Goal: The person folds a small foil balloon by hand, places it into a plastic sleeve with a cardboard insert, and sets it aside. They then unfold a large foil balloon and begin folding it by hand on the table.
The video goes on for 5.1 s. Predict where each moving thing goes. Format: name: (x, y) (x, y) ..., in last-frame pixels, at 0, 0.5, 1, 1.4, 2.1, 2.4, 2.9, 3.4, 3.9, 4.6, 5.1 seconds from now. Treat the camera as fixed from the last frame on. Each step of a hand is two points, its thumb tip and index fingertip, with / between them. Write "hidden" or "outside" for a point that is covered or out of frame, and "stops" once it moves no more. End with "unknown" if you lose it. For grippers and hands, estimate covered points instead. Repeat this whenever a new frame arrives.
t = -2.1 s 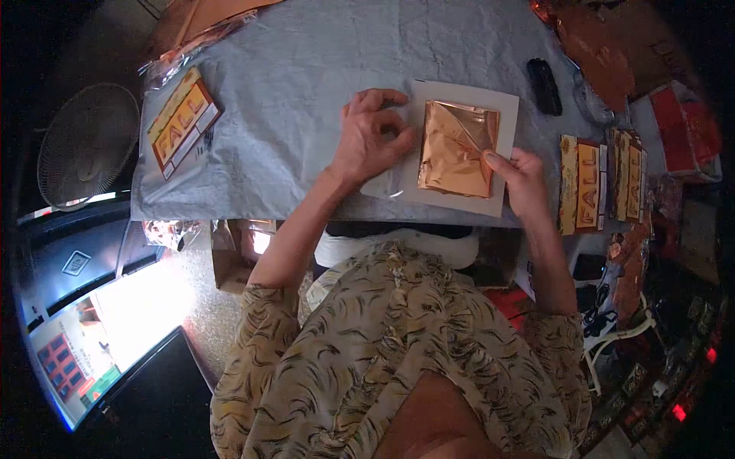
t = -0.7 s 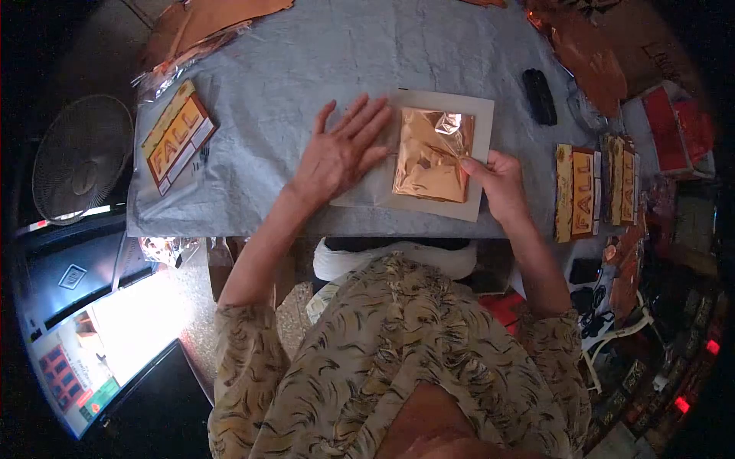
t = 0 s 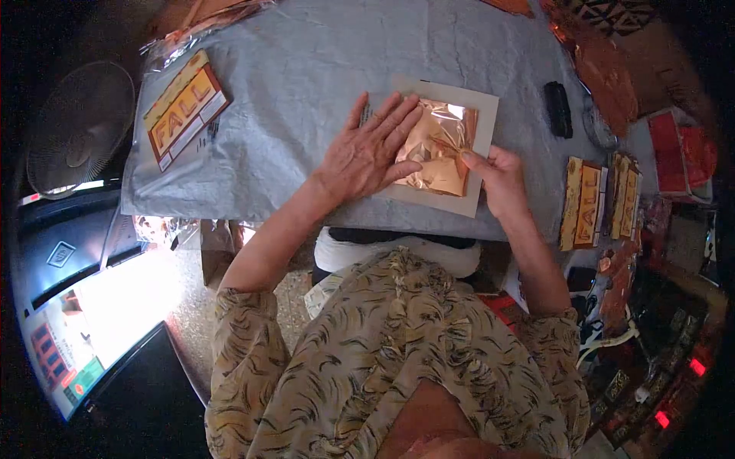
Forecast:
folded copper foil balloon on cardboard insert: (440, 147) (433, 141) (430, 138) (420, 135) (425, 138) (420, 137) (414, 135) (406, 133) (409, 110) (401, 126) (409, 121)
clear plastic sleeve: (377, 143) (372, 140) (361, 137) (361, 136) (399, 134) (395, 135) (383, 132) (369, 133) (384, 104) (388, 120) (397, 116)
left hand: (419, 168)/(419, 108) (416, 169)/(413, 105) (385, 165)/(377, 96) (388, 166)/(380, 95) (438, 152)/(450, 106) (407, 151)/(406, 94) (403, 157)/(395, 95) (401, 162)/(393, 95) (377, 123)/(340, 61) (402, 137)/(446, 133) (428, 156)/(457, 138)
right hand: (465, 155)/(460, 148) (457, 147)/(453, 140) (459, 144)/(453, 137) (450, 143)/(446, 136) (456, 145)/(455, 150) (459, 141)/(464, 154) (447, 140)/(448, 146) (432, 139)/(435, 145) (442, 125)/(442, 132) (444, 148)/(440, 154) (452, 140)/(449, 147)

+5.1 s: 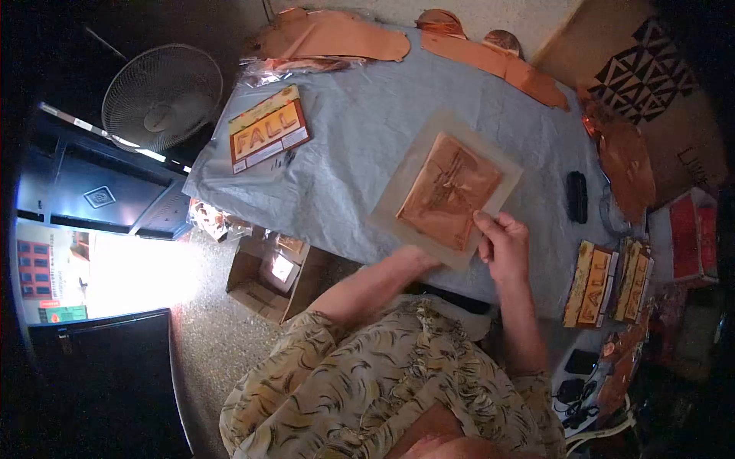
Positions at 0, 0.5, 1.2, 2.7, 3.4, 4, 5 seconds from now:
folded copper foil balloon on cardboard insert: (449, 192) (470, 200) (464, 202) (462, 201) (450, 197) (450, 199) (461, 200)
clear plastic sleeve: (441, 186) (460, 195) (450, 198) (451, 197) (448, 196) (452, 199) (461, 200)
left hand: (458, 220)/(483, 211) (434, 189)/(448, 155) unknown
right hand: (478, 212)/(476, 217) (498, 216)/(495, 218) (492, 212)/(492, 218) (495, 219)/(494, 215) (479, 214)/(480, 206) (489, 210)/(496, 195) (534, 244)/(550, 223)

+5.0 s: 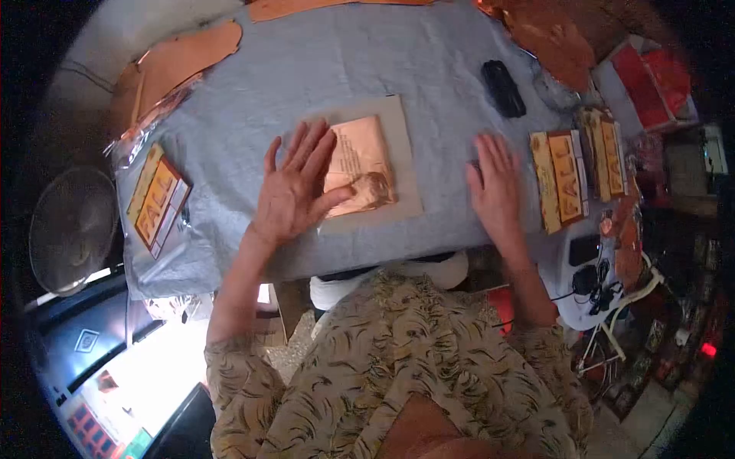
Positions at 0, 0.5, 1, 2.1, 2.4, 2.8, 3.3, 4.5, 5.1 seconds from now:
folded copper foil balloon on cardboard insert: (359, 164) (351, 163) (374, 170) (384, 211) (387, 202) (406, 243) (408, 251) (366, 187) (366, 187)
clear plastic sleeve: (359, 164) (354, 163) (373, 165) (383, 204) (386, 195) (402, 233) (406, 242) (364, 182) (364, 182)
left hand: (348, 195)/(326, 133) (390, 190)/(385, 140) (374, 102)/(368, 102) (291, 178)/(329, 167) (324, 164)/(341, 145) (370, 201)/(387, 183) (394, 218)/(411, 203) (285, 148)/(271, 128) (305, 182)/(309, 160)
right hand: (473, 166)/(482, 135) (445, 227)/(444, 198) (463, 185)/(491, 149) (446, 164)/(429, 160) (442, 151)/(432, 138) (394, 200)/(388, 186) (420, 188)/(420, 184) (487, 248)/(491, 244) (503, 252)/(507, 243)

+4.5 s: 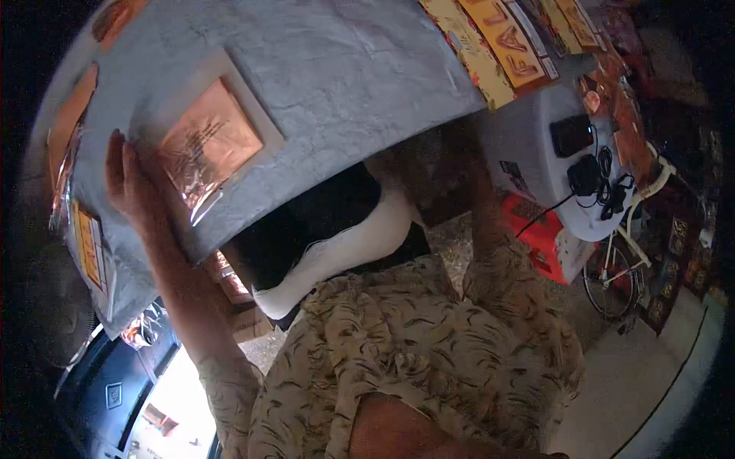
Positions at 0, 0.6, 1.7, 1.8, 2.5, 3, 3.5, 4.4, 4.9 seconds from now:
folded copper foil balloon on cardboard insert: (211, 143) (211, 143) (211, 143) (211, 143) (213, 142) (211, 144) (215, 144) (231, 132) (196, 292)
clear plastic sleeve: (209, 140) (209, 140) (214, 134) (215, 133) (218, 137) (216, 138) (221, 139) (234, 125) (196, 285)
left hand: (128, 148)/(118, 137) (135, 174)/(129, 151) (141, 144)/(130, 128) (138, 136)/(124, 122) (138, 150)/(140, 134) (138, 174)/(139, 141) (138, 175)/(141, 145) (155, 128)/(149, 124) (162, 381)/(163, 363)
right hand: (452, 163)/(456, 158) (473, 162)/(475, 151) (222, 70)/(199, 39) (215, 61)/(189, 25) (221, 55)/(211, 53) (191, 109)/(173, 86) (188, 128)/(182, 81) (179, 81)/(193, 72) (108, 288)/(114, 271)

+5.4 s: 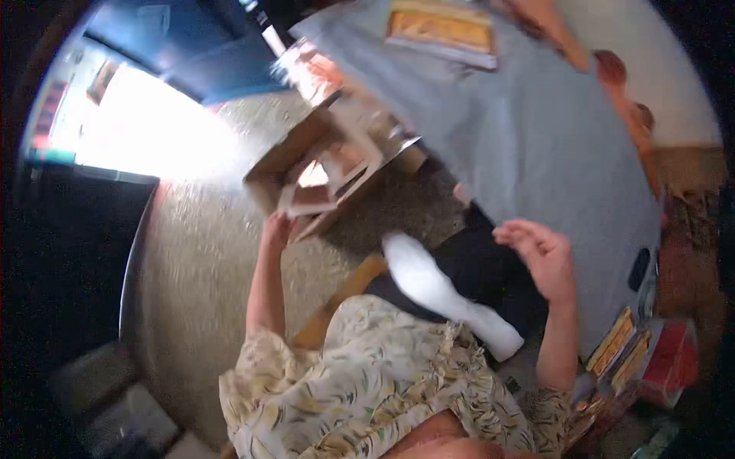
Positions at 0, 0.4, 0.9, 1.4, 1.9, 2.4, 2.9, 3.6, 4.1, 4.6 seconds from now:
copper foil letter A balloon: (667, 269) (667, 269) (667, 269) (667, 269) (667, 269) (669, 270) (689, 159) (622, 178) (603, 209) (582, 206)
left hand: (281, 209)/(287, 210) (291, 205)/(293, 208) (421, 256)/(424, 258) (660, 306)/(661, 304) (654, 293)/(657, 285) (672, 286)/(667, 280) (702, 137)/(695, 126) (626, 225)/(644, 235) (599, 196)/(626, 190) (593, 103)/(607, 106)
right hand: (516, 234)/(506, 225) (534, 291)/(537, 267) (660, 425)/(673, 403) (627, 364)/(633, 361) (628, 358)/(630, 355) (674, 314)/(680, 309) (662, 269)/(666, 266) (669, 266)/(690, 244) (621, 268)/(626, 269) (577, 257)/(582, 257)

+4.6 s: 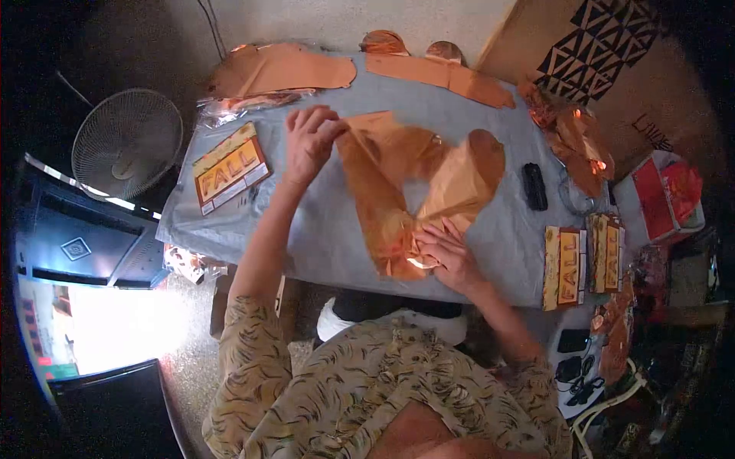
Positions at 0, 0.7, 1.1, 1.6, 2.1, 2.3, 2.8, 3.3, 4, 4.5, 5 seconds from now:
copper foil letter A balloon: (416, 201) (409, 203) (409, 192) (394, 180) stops
long copper foil letter balloon: (285, 70) (285, 70) (285, 70) (285, 70) (279, 69) (280, 71) (274, 72) (278, 68) (266, 66) (275, 48) (331, 42)
left hand: (336, 132)/(345, 122) (338, 120)/(324, 110) (334, 122)/(335, 106) (321, 89)/(325, 82) (323, 82)/(324, 78) (322, 78)/(322, 76) (320, 63)/(317, 59) (325, 75)/(324, 73) (323, 54)/(323, 59) (288, 65)/(280, 61) (258, 67)/(241, 59)
right hand: (425, 254)/(428, 252) (383, 227)/(380, 185) (390, 226)/(382, 184) (370, 140)/(363, 113) (349, 67)/(344, 53) (343, 77)/(336, 66) (329, 59)/(330, 56) (333, 59)/(335, 61) (326, 58)/(328, 54) (318, 32)/(327, 37) (424, 23)/(427, 20)

